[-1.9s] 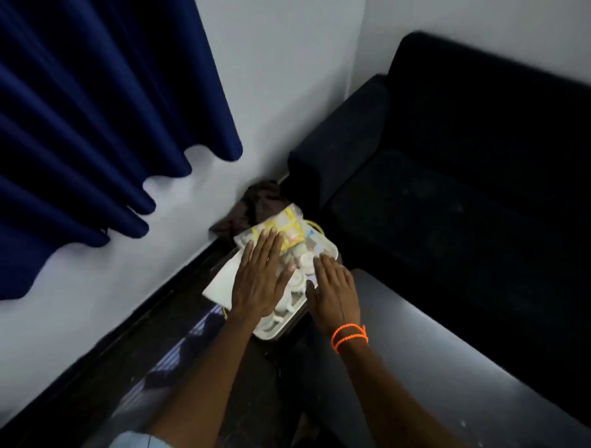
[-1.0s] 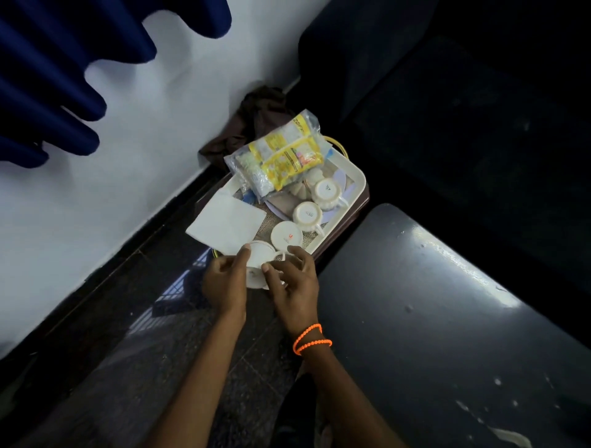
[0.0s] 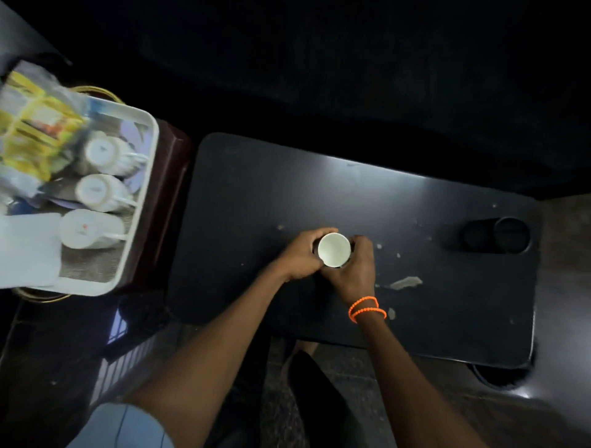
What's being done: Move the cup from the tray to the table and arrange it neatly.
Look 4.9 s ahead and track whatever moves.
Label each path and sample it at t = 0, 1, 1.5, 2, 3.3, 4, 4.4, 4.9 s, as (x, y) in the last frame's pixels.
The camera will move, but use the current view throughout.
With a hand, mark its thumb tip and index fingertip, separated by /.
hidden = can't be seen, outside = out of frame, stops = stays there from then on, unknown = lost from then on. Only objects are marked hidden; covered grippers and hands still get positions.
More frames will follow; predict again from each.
plain white mug: (333, 250) (349, 261) stops
plain white mug: (90, 229) (85, 226) (89, 230) (131, 238) (322, 262) stops
small patterned teacup: (102, 192) (102, 192) (102, 192) (102, 192) (102, 192) (104, 191) (99, 202) (203, 230)
left hand: (324, 263)/(330, 234) (90, 234)/(86, 220) (58, 215)/(83, 227) (100, 245)/(114, 222) (316, 277)/(319, 239) (76, 172)/(82, 174) (84, 190)/(93, 190) (192, 224)/(212, 211)
right hand: (318, 265)/(344, 247) (153, 258)/(168, 231) (91, 221)/(101, 243) (124, 270)/(154, 223) (314, 287)/(329, 284) (112, 205)/(128, 196) (115, 196)/(119, 203) (199, 246)/(212, 224)

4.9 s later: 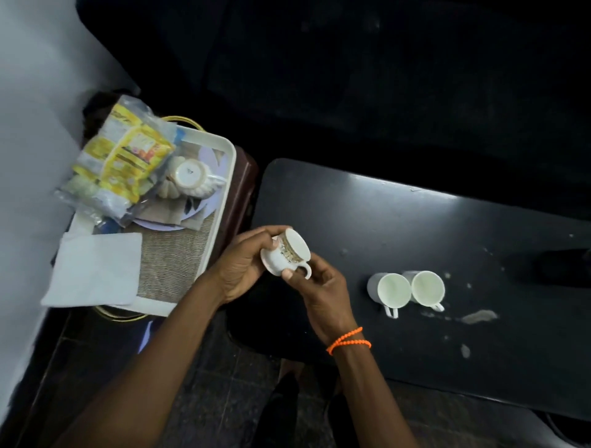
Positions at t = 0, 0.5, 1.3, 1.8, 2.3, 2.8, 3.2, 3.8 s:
small patterned teacup: (285, 253) (344, 277) (358, 280) stops
small patterned teacup: (194, 176) (194, 176) (194, 176) (194, 177) (227, 192) (353, 236) (369, 241) (367, 248)
left hand: (275, 247)/(291, 234) (330, 269)/(342, 260) (306, 226)/(318, 228) (170, 174)/(182, 177) (212, 190)/(218, 184) (363, 257)/(345, 229) (370, 257)/(359, 233) (347, 260)/(341, 257)
right hand: (284, 270)/(292, 247) (330, 288)/(353, 275) (304, 299)/(310, 301) (189, 204)/(213, 170) (240, 193)/(245, 191) (368, 244)/(362, 232) (379, 248)/(376, 236) (399, 289)/(399, 283)

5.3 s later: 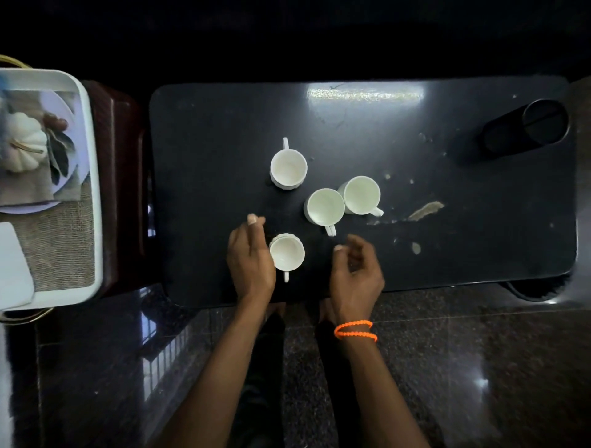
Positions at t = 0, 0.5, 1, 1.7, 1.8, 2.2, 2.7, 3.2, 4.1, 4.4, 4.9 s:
plain white mug: (360, 196) (360, 196) (360, 196) (360, 196) (360, 196) (360, 196) (364, 180) stops
plain white mug: (324, 208) (330, 206) (358, 249) (379, 260) (382, 258) (387, 259) (387, 259) (387, 259) (387, 259) (366, 254) (366, 255)
left hand: (245, 217)/(263, 216) (310, 172)/(322, 187) (337, 215)/(349, 221) (358, 230)/(366, 229) (361, 229)/(368, 228) (338, 189)/(356, 196) (342, 140)/(349, 164) (343, 141)/(364, 168) (298, 208)/(262, 174) (315, 266)/(282, 230) (322, 241)/(273, 220)
right hand: (340, 249)/(346, 237) (329, 226)/(346, 203) (357, 272)/(371, 248) (367, 280)/(383, 259) (369, 278)/(386, 257) (386, 244)/(394, 236) (393, 161)/(371, 171) (379, 151)/(362, 159) (337, 194)/(351, 175) (340, 260)/(373, 235) (342, 233)/(381, 212)

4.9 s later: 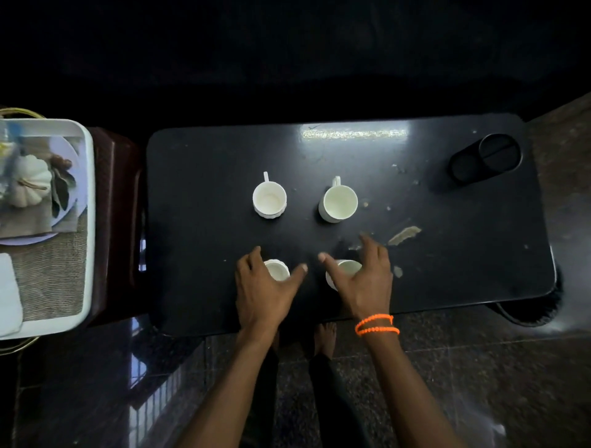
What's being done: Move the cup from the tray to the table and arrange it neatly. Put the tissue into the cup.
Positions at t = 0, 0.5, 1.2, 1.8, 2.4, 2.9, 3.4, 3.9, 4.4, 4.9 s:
white tissue: (9, 296) (9, 296) (9, 296) (9, 296) outside (2, 227) (280, 172) (484, 180) (513, 159) (518, 142)
left hand: (303, 265)/(257, 246) (293, 208)/(267, 179) (254, 231)/(218, 221) outside outside outside (260, 175)/(261, 175) (472, 174)/(474, 167) (493, 155)/(482, 160) (489, 111)/(472, 132)
right hand: (321, 256)/(358, 237) (315, 211)/(341, 186) (280, 224)/(315, 192) (3, 291)/outside outside outside/(14, 211) (289, 188)/(286, 170) (500, 201)/(512, 175) (537, 163)/(528, 151) (568, 142)/(530, 148)

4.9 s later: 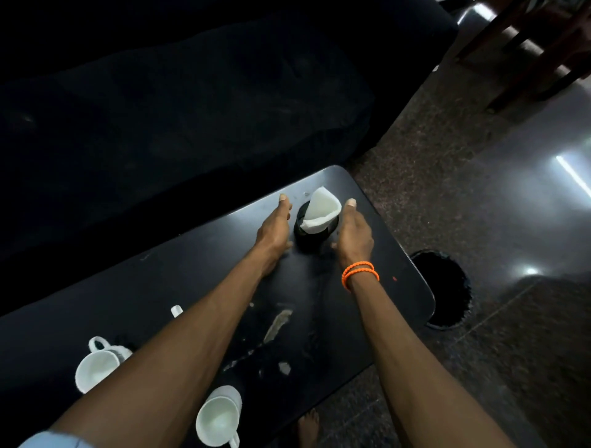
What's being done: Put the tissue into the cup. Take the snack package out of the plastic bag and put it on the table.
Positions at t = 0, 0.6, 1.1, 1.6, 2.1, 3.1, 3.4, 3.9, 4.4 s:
white tissue: (319, 211) (306, 259) (283, 315) stops
black mesh cup: (314, 227) (302, 267) (286, 316) (277, 317) stops
left hand: (282, 194)/(291, 205) (269, 250)/(290, 249) (243, 316)/(265, 303) (215, 317)/(236, 328) outside outside outside outside outside
right hand: (353, 200)/(334, 209) (335, 254)/(314, 259) (312, 311)/(291, 319) (288, 296)/(303, 286) outside/(23, 334) outside outside outside outside

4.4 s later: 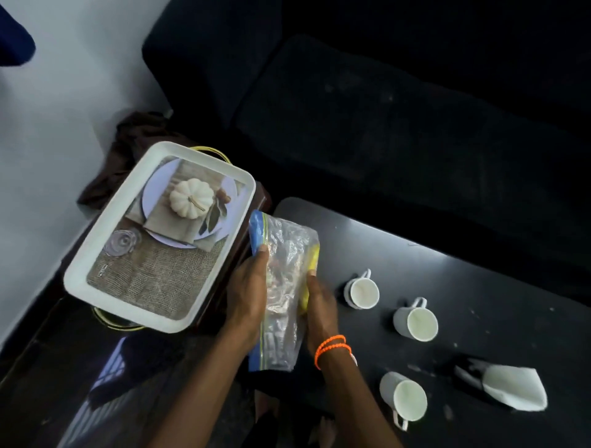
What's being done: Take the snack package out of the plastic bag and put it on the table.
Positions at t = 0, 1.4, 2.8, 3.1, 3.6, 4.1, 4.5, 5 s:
clear zip plastic bag: (282, 289) (291, 294) (269, 296) (273, 286) (274, 278) (267, 291) (270, 290) (269, 284)
dark and orange snack packet: hidden (278, 309) (315, 233) (300, 232) stops
green and orange snack packet: hidden (277, 269) (259, 273) (259, 270) (260, 262) (328, 247) (320, 259) (320, 259)
yellow snack packet: (309, 275) (293, 274) (269, 279) (266, 272) (271, 244) (260, 276) (261, 275) (264, 271)
left hand: (269, 247)/(281, 252) (262, 264)/(257, 271) (234, 267)/(229, 270) (239, 261)/(236, 264) (237, 263)/(233, 270) (228, 267)/(225, 272) (236, 271)/(231, 276) (240, 271)/(236, 276)
right hand: (307, 268)/(294, 282) (335, 278)/(332, 269) (321, 242)/(324, 243) (326, 217)/(323, 218) (254, 267)/(261, 252) (326, 260)/(331, 246) (328, 239)/(329, 234) (265, 291)/(282, 274)

